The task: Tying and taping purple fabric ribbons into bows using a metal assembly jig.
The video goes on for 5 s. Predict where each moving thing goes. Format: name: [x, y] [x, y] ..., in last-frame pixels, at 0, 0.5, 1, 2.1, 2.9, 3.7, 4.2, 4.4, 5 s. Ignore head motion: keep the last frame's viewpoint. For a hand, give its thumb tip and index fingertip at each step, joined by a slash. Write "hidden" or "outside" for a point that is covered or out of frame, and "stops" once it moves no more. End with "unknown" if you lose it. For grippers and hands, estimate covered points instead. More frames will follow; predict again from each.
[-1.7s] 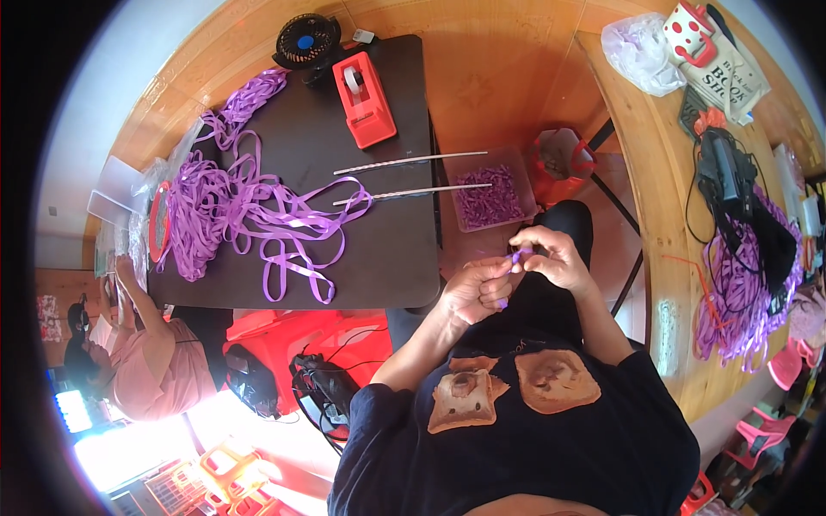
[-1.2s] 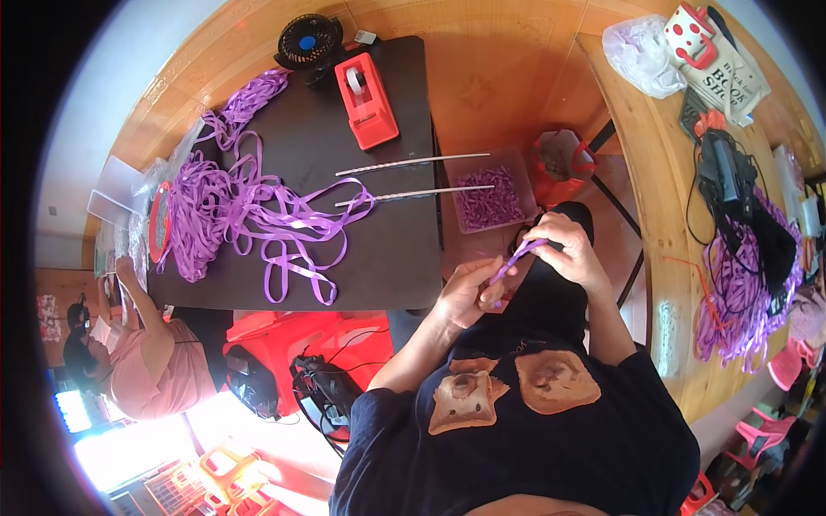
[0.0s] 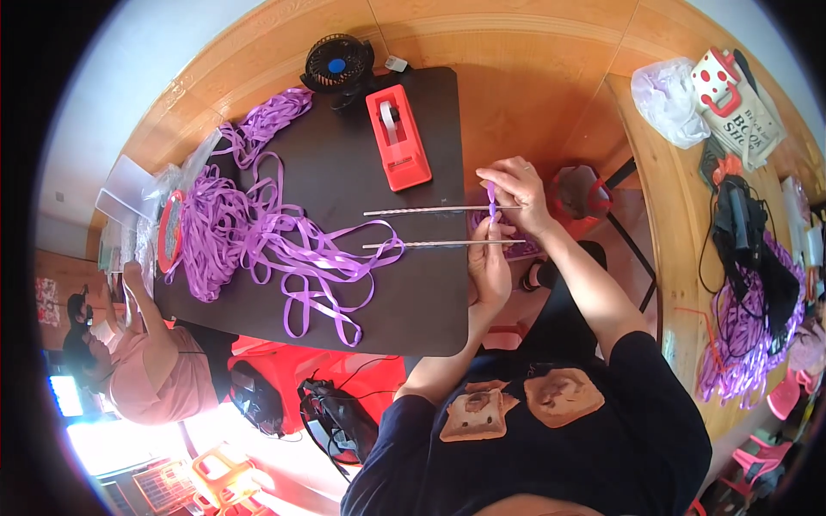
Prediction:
purple ribbon loop: [492, 210] [499, 246] [498, 252] [490, 274] [495, 277] [497, 281] [500, 274] [496, 272] [498, 281]
left hand: [496, 228]/[500, 215] [506, 285]/[513, 278] [501, 305]/[509, 302] [491, 336]/[490, 317] [494, 301]/[498, 294] [495, 248]/[504, 240] [491, 234]/[501, 225] [491, 245]/[503, 239] [498, 259]/[509, 252]
right hand: [489, 187]/[483, 175] [488, 236]/[483, 228] [484, 241]/[479, 238] [490, 337]/[485, 337] [493, 355]/[486, 349] [499, 355]/[491, 349] [501, 352]/[495, 346] [496, 350]/[492, 343] [490, 371]/[492, 357]

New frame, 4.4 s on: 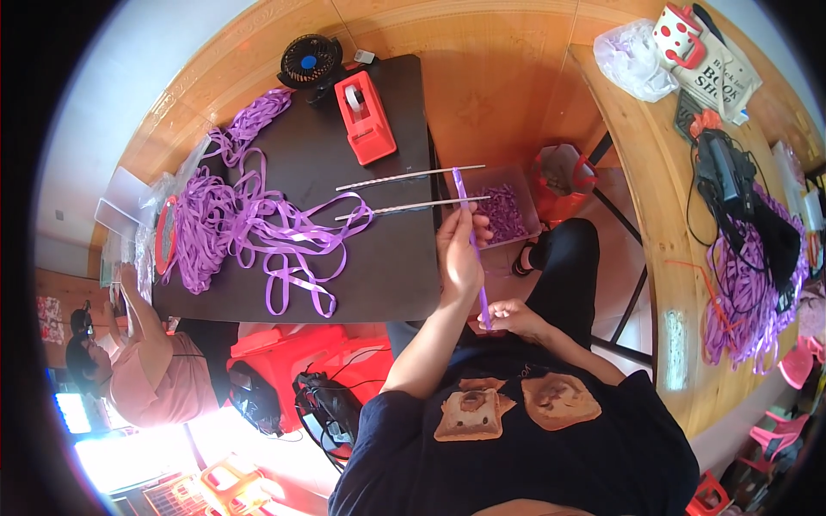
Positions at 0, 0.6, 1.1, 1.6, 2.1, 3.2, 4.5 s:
purple ribbon loop: [474, 244] [476, 252] [474, 247] [474, 222] [470, 220] [524, 237] [518, 256]
left hand: [463, 213]/[475, 207] [470, 225]/[482, 219] [470, 225]/[476, 215] [471, 227]/[480, 226] [472, 226]/[479, 228] [516, 245]/[517, 229] [505, 255]/[514, 260]
right hand: [485, 328]/[480, 322] [478, 349]/[480, 335] [478, 339]/[478, 331] [506, 296]/[502, 289] [493, 172]/[479, 165] [527, 239]/[527, 233] [531, 253]/[526, 245]

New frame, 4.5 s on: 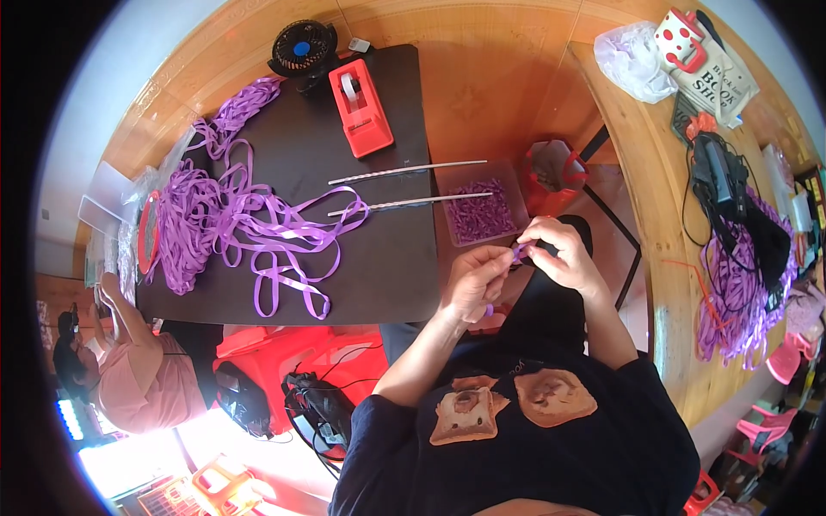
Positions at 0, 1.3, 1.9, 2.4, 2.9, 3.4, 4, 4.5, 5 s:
purple ribbon loop: [518, 254] [471, 182] [466, 199] [467, 231] [465, 251] [467, 252] [468, 254] [474, 255] [473, 237]
left hand: [504, 253]/[513, 258] [462, 204]/[480, 196] [466, 217]/[476, 211] [477, 287]/[482, 282] [466, 285]/[469, 282] [476, 310]/[470, 313] [472, 272]/[474, 263] [467, 225]/[480, 216] [470, 217]/[482, 213]
right hand: [531, 251]/[526, 243] [473, 159]/[465, 151] [456, 206]/[454, 205] [467, 271]/[465, 275] [473, 320]/[466, 322] [472, 330]/[465, 327] [472, 347]/[468, 339] [481, 349]/[475, 341] [477, 343]/[471, 336]

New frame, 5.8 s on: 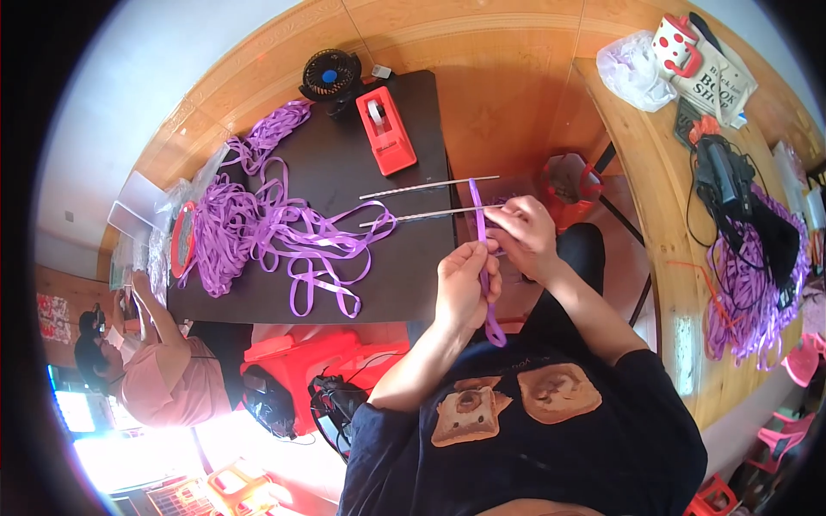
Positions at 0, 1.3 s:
purple ribbon loop: [484, 252] [469, 169]
left hand: [480, 245]/[494, 248] [496, 258]/[497, 245]
right hand: [492, 233]/[490, 213] [469, 166]/[470, 174]

